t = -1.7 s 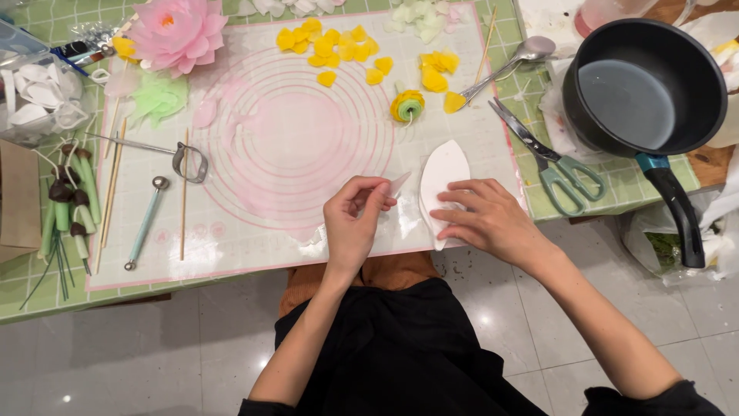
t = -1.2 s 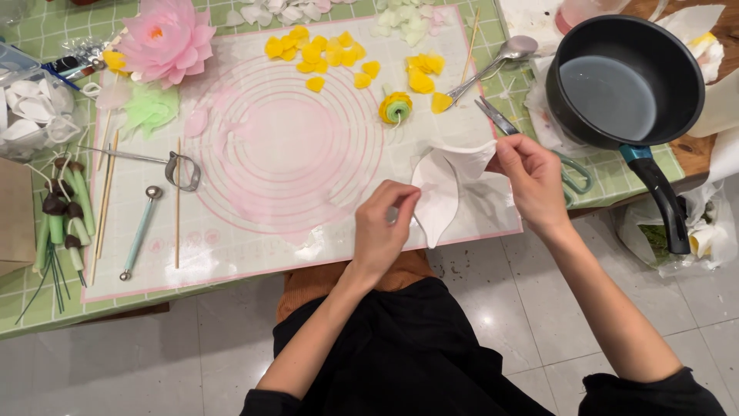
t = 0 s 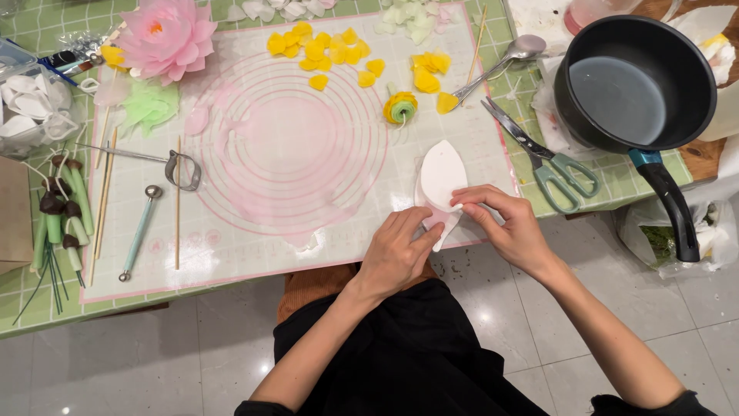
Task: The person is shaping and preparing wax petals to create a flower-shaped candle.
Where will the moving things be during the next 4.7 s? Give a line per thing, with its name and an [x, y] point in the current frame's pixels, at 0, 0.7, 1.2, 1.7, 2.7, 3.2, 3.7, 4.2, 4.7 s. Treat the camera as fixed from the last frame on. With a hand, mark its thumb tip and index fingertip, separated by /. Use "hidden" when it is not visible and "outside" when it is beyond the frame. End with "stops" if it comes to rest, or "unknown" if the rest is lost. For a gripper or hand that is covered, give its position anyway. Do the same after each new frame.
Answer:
left hand: [430, 241]/[440, 224] [431, 244]/[437, 229] [418, 223]/[420, 198] [420, 228]/[424, 214] [435, 259]/[433, 245] [443, 248]/[437, 229] [425, 232]/[435, 226] [438, 237]/[438, 214] [428, 216]/[436, 211]
right hand: [467, 208]/[458, 204] [467, 209]/[459, 205] [459, 226]/[454, 219] [450, 239]/[449, 230] [475, 228]/[476, 211] [451, 237]/[448, 222] [456, 242]/[452, 215] [452, 224]/[450, 209] [457, 232]/[453, 205]

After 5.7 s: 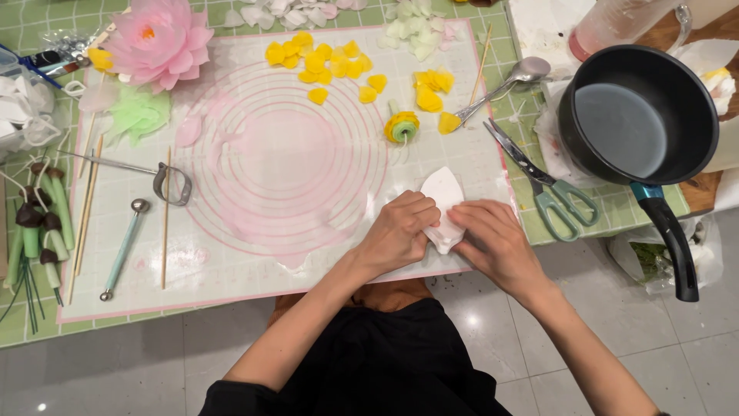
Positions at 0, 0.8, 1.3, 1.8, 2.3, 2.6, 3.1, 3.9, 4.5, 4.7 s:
white silicone petal veiner mold: [442, 206] [438, 202] [439, 207] [443, 199] [443, 194] [444, 202] [433, 234] [432, 247] [418, 222] [418, 222]
pale pink wax petal: hidden hidden hidden hidden hidden hidden [437, 222] [434, 199] [445, 192] [416, 210]
left hand: [416, 229]/[428, 227] [420, 221]/[430, 213] [419, 225]/[436, 206] [424, 214]/[435, 206] [430, 213]/[435, 205] [438, 225]/[437, 204] [440, 209]/[433, 210] [428, 182]/[422, 198] [426, 219]/[425, 201] [390, 212]/[388, 209]
right hand: [455, 246]/[451, 217] [467, 228]/[453, 213] [470, 223]/[449, 206] [470, 215]/[450, 201] [470, 212]/[452, 197] [471, 213]/[455, 198] [458, 247]/[452, 203] [450, 232]/[446, 223] [475, 196]/[471, 184] [462, 183]/[416, 183]

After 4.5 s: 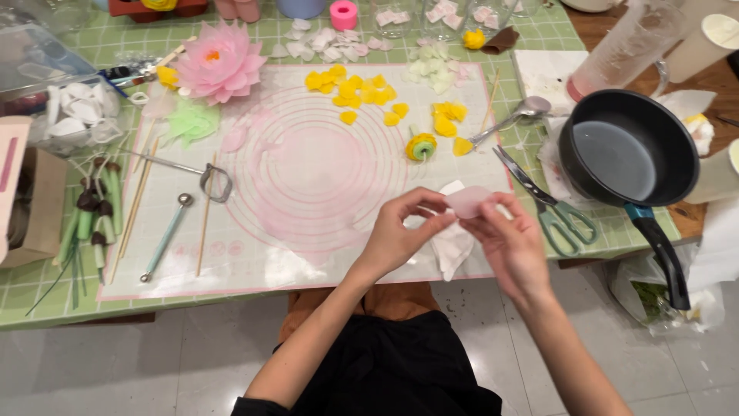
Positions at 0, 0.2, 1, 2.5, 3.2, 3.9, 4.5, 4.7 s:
pale pink wax petal: [466, 202] [440, 215] [371, 232] [401, 221] [407, 217] [411, 216] [410, 208] [405, 208]
teal ball-tip modelling tool: [165, 238] [165, 238] [174, 219] [366, 223] [365, 220] [366, 229] [386, 238] [377, 229]
left hand: [449, 223]/[449, 209] [419, 213]/[417, 212] [172, 228]/[162, 223] [365, 228]/[359, 227] [364, 227]/[358, 224] [366, 239]/[361, 226] [382, 245]/[375, 253] [378, 238]/[372, 237]
right hand: [493, 209]/[489, 199] [482, 194]/[440, 194] [416, 182]/[350, 183] [441, 181]/[395, 196] [440, 181]/[395, 193] [443, 173]/[400, 188] [450, 169]/[401, 182] [451, 169]/[394, 184]

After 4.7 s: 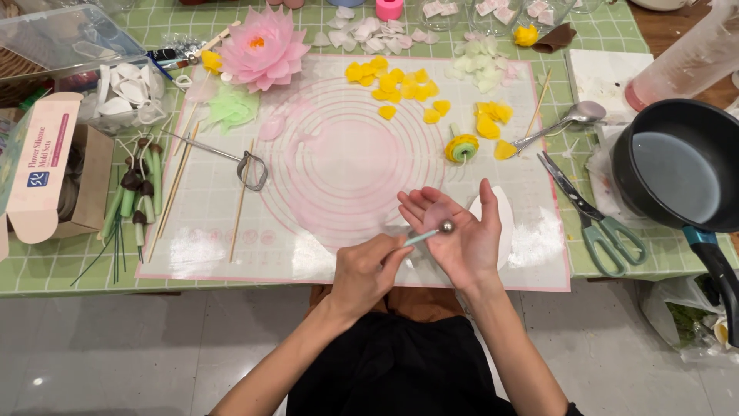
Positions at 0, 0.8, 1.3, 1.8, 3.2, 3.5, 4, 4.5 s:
pale pink wax petal: [439, 217] [422, 227] [388, 242] [381, 245] [384, 225] [367, 204] [324, 109] [324, 109]
teal ball-tip modelling tool: [410, 242] [226, 218] [216, 224] stops
metal petal cutter: [252, 170] [252, 170] [252, 170] [252, 170] [252, 170] [252, 170] [252, 170] [211, 175]
left hand: [408, 247]/[402, 245] [232, 219]/[226, 222] [356, 238]/[347, 215] [375, 242]/[372, 223] [370, 232]/[364, 222] [350, 200]/[350, 199] [274, 127]/[259, 115] [234, 192]/[215, 170]
right hand: [491, 179]/[428, 191] [463, 184]/[408, 174] [415, 200]/[367, 195] [388, 239]/[372, 243] [398, 223]/[376, 228] [406, 221]/[390, 215] [449, 221]/[445, 211] [484, 207]/[485, 200]

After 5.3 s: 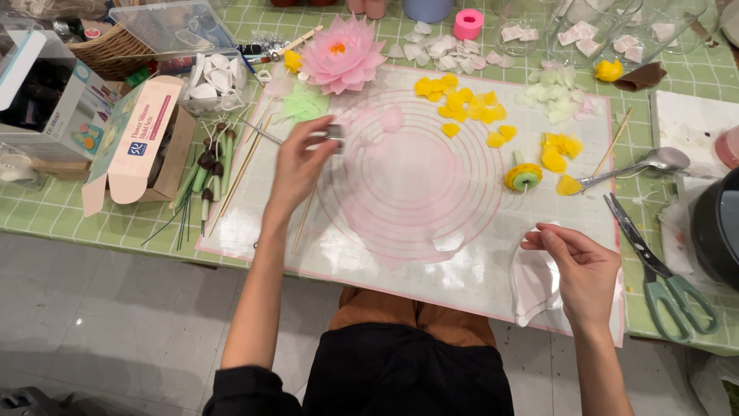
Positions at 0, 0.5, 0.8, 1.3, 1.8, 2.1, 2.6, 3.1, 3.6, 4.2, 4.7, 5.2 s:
metal petal cutter: [334, 138] [411, 147] [439, 160] [447, 165] [446, 166] [447, 165] [447, 164] [447, 162] [443, 164] [446, 164] [443, 167] [402, 144]
left hand: [336, 144]/[332, 119] [413, 166]/[425, 126] [442, 182]/[457, 140] [450, 190]/[457, 145] [444, 189]/[447, 149] [442, 188]/[444, 153] [441, 185]/[445, 149] [443, 186]/[447, 145] [438, 184]/[441, 149] [442, 184]/[446, 146] [440, 190]/[447, 146] [398, 137]/[401, 123]
right hand: [545, 234]/[540, 225] [538, 229]/[531, 219] [510, 228]/[505, 216] [470, 196]/[472, 171] [455, 188]/[459, 166] [456, 189]/[458, 168] [460, 182]/[461, 184] [463, 182]/[460, 177] [467, 190]/[455, 163] [470, 190]/[460, 168] [469, 196]/[459, 171] [468, 197]/[462, 170]

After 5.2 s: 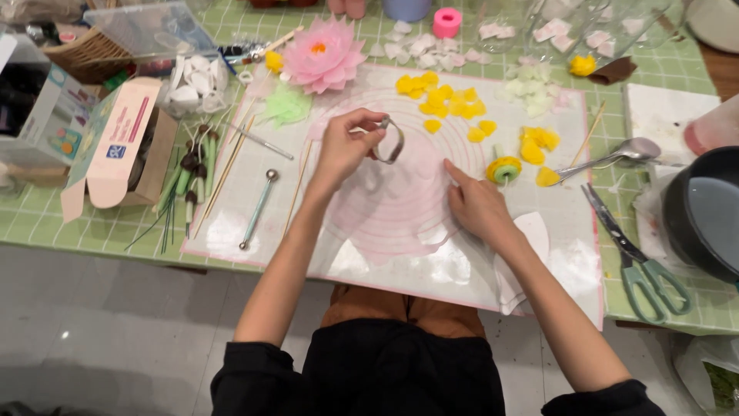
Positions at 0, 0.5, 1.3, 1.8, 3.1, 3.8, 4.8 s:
white silicone petal veiner mold: [522, 261] [522, 261] [522, 261] [522, 261] [532, 259] [538, 260] [532, 262]
metal petal cutter: [387, 140] [331, 185] [270, 185] stops
pale pink wax petal: [430, 161] [430, 161] [428, 161] [489, 176] [521, 280] [521, 280] hidden
left hand: [382, 134]/[385, 120] [327, 176]/[328, 170] [259, 174]/[245, 165] [469, 296]/[478, 271] [521, 233]/[518, 234] [529, 248]/[524, 244] [513, 309]/[520, 298]
right hand: [452, 190]/[446, 164] [432, 186]/[436, 165] [435, 159]/[438, 157] [508, 173]/[508, 173] [531, 300]/[534, 297] [524, 306]/[526, 300] [523, 309]/[542, 319]

